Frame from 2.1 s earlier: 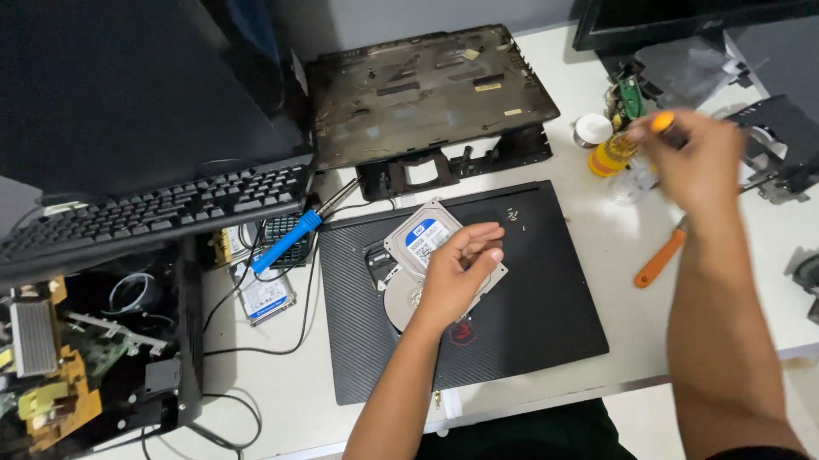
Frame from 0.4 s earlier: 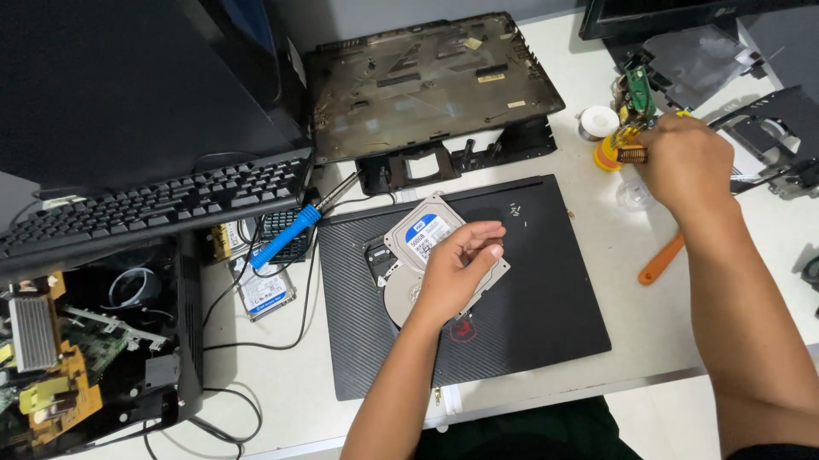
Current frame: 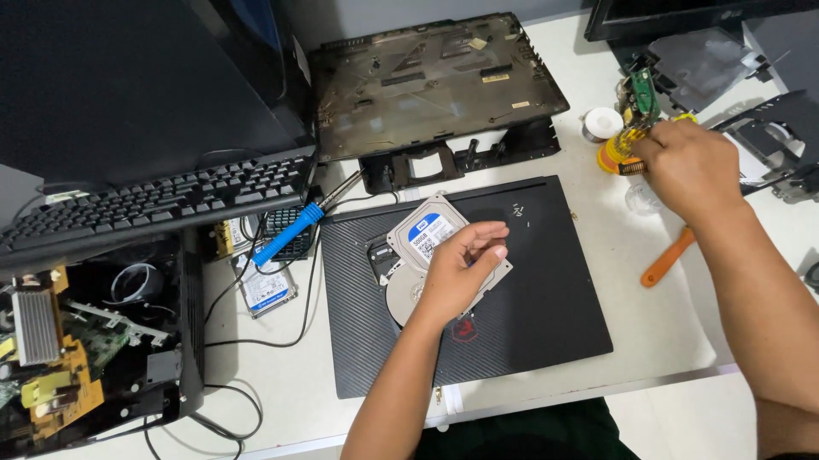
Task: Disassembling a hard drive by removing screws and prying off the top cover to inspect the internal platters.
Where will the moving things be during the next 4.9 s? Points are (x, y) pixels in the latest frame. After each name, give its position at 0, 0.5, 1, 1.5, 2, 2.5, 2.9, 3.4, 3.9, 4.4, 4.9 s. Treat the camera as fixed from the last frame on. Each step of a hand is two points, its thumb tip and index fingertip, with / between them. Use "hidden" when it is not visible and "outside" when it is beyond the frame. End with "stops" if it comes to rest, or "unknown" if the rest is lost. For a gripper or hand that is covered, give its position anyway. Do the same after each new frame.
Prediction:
orange and black screwdriver: (632, 166) (653, 172) (570, 230) (534, 303) (539, 297) (542, 302) (510, 288) (513, 286) (507, 318) (549, 295) (510, 258)
left hand: (503, 250)/(504, 227) (502, 248)/(508, 230) (488, 242)/(494, 221) (488, 242)/(481, 227) (490, 246)/(479, 220) (500, 256)/(497, 225) (506, 280)/(503, 263) (512, 293)/(511, 285) (493, 261)/(489, 255) (492, 273)/(488, 250) (420, 267)/(405, 281)
right hand: (654, 153)/(637, 145) (647, 184)/(630, 167) (535, 233)/(522, 213) (500, 296)/(508, 276) (507, 289)/(513, 271) (507, 288)/(506, 278) (494, 282)/(482, 295) (493, 282)/(491, 289) (494, 318)/(483, 302) (528, 303)/(514, 272) (474, 260)/(478, 267)

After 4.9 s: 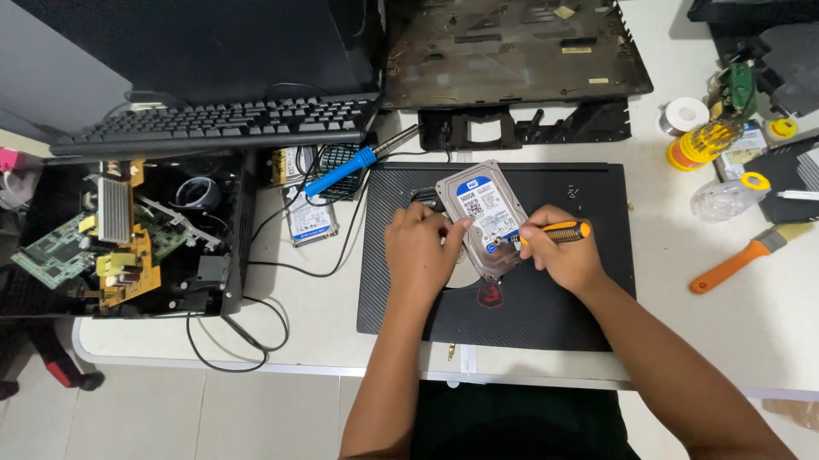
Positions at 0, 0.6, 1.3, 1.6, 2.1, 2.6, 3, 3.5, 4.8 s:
orange and black screwdriver: (558, 233) (586, 190) (603, 201) (611, 197) (635, 195) (580, 213) (573, 227) (604, 210) (608, 208)
silver hard drive cover with blue and white label: (485, 218) (521, 206) (534, 201) (541, 200) (538, 202) (519, 209) (520, 206) (523, 212) (528, 218)
left hand: (467, 222)/(448, 234) (528, 231)/(512, 213) (551, 216)/(519, 192) (565, 219)/(504, 180) (558, 217)/(517, 177) (497, 246)/(496, 193) (496, 242)/(494, 196) (523, 248)/(512, 206) (540, 255)/(519, 216)
right hand: (520, 228)/(523, 236) (562, 175)/(559, 193) (591, 180)/(579, 202) (619, 175)/(589, 198) (659, 174)/(617, 186) (554, 203)/(547, 208) (551, 225)/(535, 220) (582, 188)/(568, 212) (593, 190)/(577, 210)

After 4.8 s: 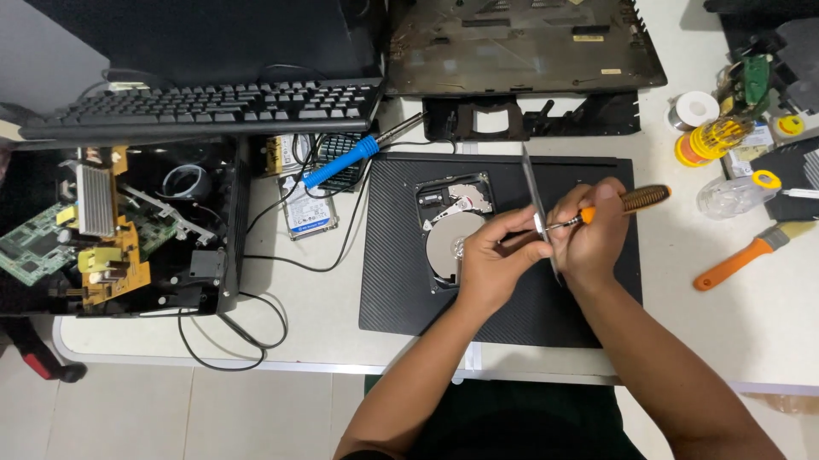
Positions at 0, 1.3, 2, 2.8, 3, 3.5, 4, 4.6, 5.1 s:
orange and black screwdriver: (622, 203) (591, 249) (592, 266) (633, 227) (661, 211) (771, 110) (745, 117) (727, 126) (768, 109)
silver hard drive cover with blue and white label: (539, 212) (499, 200) (499, 200) (499, 200) (499, 200) (499, 200) (499, 200) (500, 207) (504, 208)
left hand: (553, 251)/(531, 210) (526, 261)/(521, 231) (563, 275)/(552, 260) (585, 247)/(595, 236) (576, 239)/(586, 217) (538, 207)/(541, 191) (532, 205)/(536, 191) (505, 190)/(509, 179) (471, 171)/(479, 160)
right hand: (607, 184)/(590, 204) (565, 238)/(556, 237) (557, 270)/(555, 265) (575, 238)/(577, 216) (607, 202)/(608, 194) (779, 116)/(774, 90) (767, 123)/(752, 95) (751, 126)/(733, 104) (774, 127)/(756, 93)

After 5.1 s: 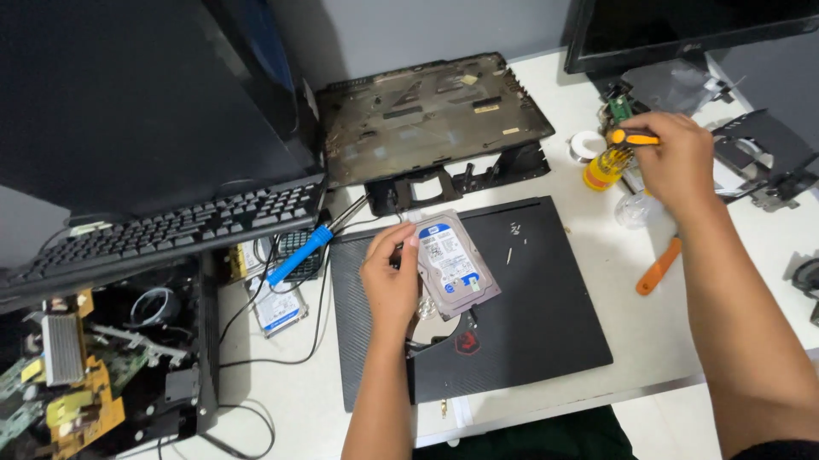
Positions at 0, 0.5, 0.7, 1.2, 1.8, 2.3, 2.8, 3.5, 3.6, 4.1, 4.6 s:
orange and black screwdriver: (635, 137) (489, 322) (509, 312) (556, 248) (527, 311) (521, 311) (517, 316) (478, 332) (479, 331) (513, 259) (499, 248)
silver hard drive cover with blue and white label: (452, 262) (444, 260) (444, 246) (490, 225) (480, 258) stops
open hard drive body with platter: (425, 307) (425, 307) (425, 307) (425, 307) (425, 307) (425, 307) (425, 307) (419, 295) (419, 293) (414, 238) (423, 243)
left hand: (411, 239)/(416, 228) (399, 247)/(399, 222) (392, 242)/(392, 214) (426, 315)/(420, 292) (410, 303)/(403, 311) (391, 340)/(397, 297) (361, 342)/(381, 288) (382, 270)/(373, 258) (373, 270)/(367, 251) (366, 247)/(360, 225) (356, 250)/(384, 219)
right hand: (645, 149)/(621, 127) (479, 301)/(457, 273) (491, 290)/(478, 264) (521, 251)/(529, 248) (508, 324)/(498, 321) (501, 321)/(489, 314) (498, 326)/(485, 318) (487, 332)/(475, 307) (487, 331)/(476, 307) (487, 261)/(482, 233) (473, 266)/(455, 247)

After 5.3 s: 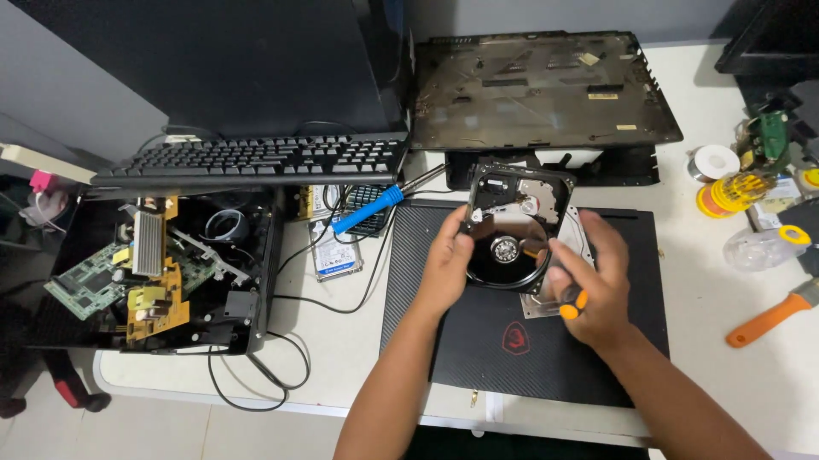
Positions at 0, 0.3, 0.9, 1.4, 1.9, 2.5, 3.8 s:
orange and black screwdriver: (572, 304) (561, 303) (605, 328) (585, 299) (592, 291) (581, 303) (592, 276)
left hand: (461, 232)/(469, 205) (446, 227)/(473, 204) (444, 233)/(468, 210) (452, 231)/(464, 211) (456, 227)/(469, 210) (456, 227)/(469, 210) (486, 234)/(490, 214)
right hand: (555, 269)/(553, 242) (528, 291)/(531, 240) (554, 312)/(538, 260) (542, 290)/(526, 245) (547, 287)/(522, 244) (538, 300)/(513, 255) (553, 269)/(533, 239)

